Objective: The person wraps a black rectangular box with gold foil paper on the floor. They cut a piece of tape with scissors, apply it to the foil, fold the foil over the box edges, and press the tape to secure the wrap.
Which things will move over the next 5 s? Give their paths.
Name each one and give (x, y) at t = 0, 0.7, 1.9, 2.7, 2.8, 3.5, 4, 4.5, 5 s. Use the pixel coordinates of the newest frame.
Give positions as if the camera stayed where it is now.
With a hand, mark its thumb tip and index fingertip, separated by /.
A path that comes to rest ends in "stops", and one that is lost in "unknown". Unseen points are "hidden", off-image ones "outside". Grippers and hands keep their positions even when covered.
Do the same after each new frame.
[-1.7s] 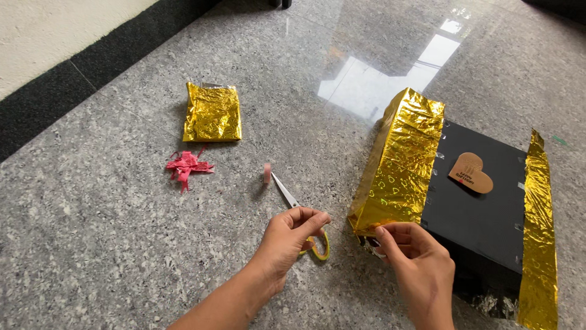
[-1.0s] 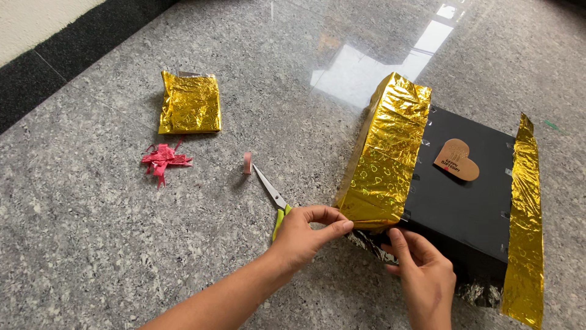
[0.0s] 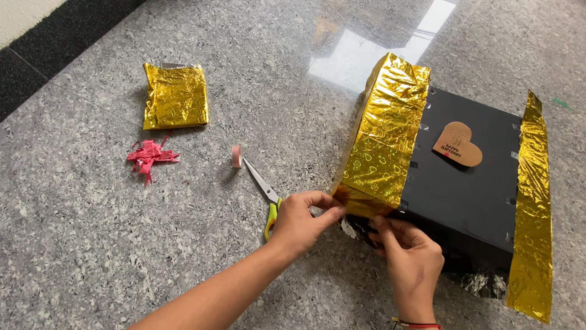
left hand: (343, 210)/(338, 207) (344, 210)/(337, 210) (335, 231)/(340, 237) (352, 219)/(359, 220) (350, 218)/(356, 218) (357, 217)/(363, 218) (355, 214)/(363, 213) (355, 218)/(362, 217) (361, 216)/(367, 216)

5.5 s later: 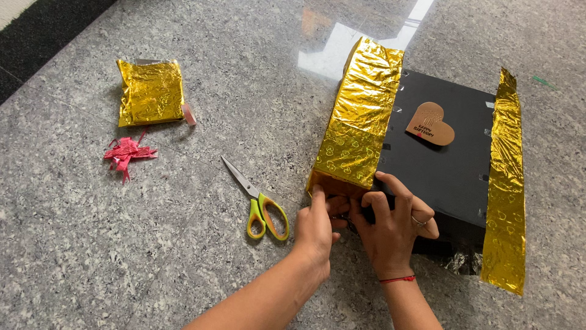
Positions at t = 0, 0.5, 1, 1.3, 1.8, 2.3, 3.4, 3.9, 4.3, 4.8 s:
left hand: (317, 191)/(344, 203) (302, 172)/(347, 197) (316, 192)/(307, 189) (316, 194)/(297, 173) (314, 195)/(305, 188) (314, 190)/(306, 186) (307, 187)/(302, 189) (307, 186)/(303, 187) (307, 190)/(302, 191) (306, 191)/(302, 191)
right hand: (353, 200)/(366, 203) (354, 203)/(366, 206) (354, 200)/(368, 208) (343, 205)/(370, 202) (341, 200)/(379, 190) (340, 203)/(377, 190) (336, 221)/(335, 182) (326, 237)/(325, 201) (308, 243)/(309, 211) (318, 233)/(328, 207)

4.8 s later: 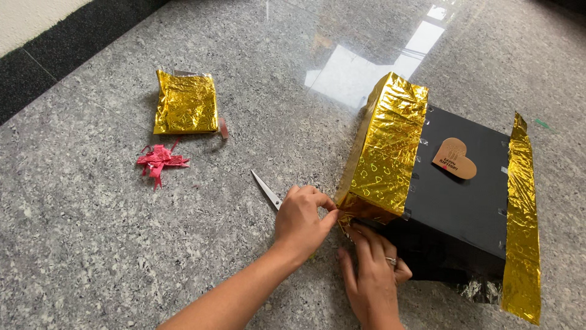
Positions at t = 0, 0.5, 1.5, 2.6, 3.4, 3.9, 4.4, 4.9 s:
right hand: (341, 254)/(352, 229) (358, 226)/(358, 220) (358, 222)/(359, 217) (373, 220)/(363, 214) (361, 217)/(359, 212) stops

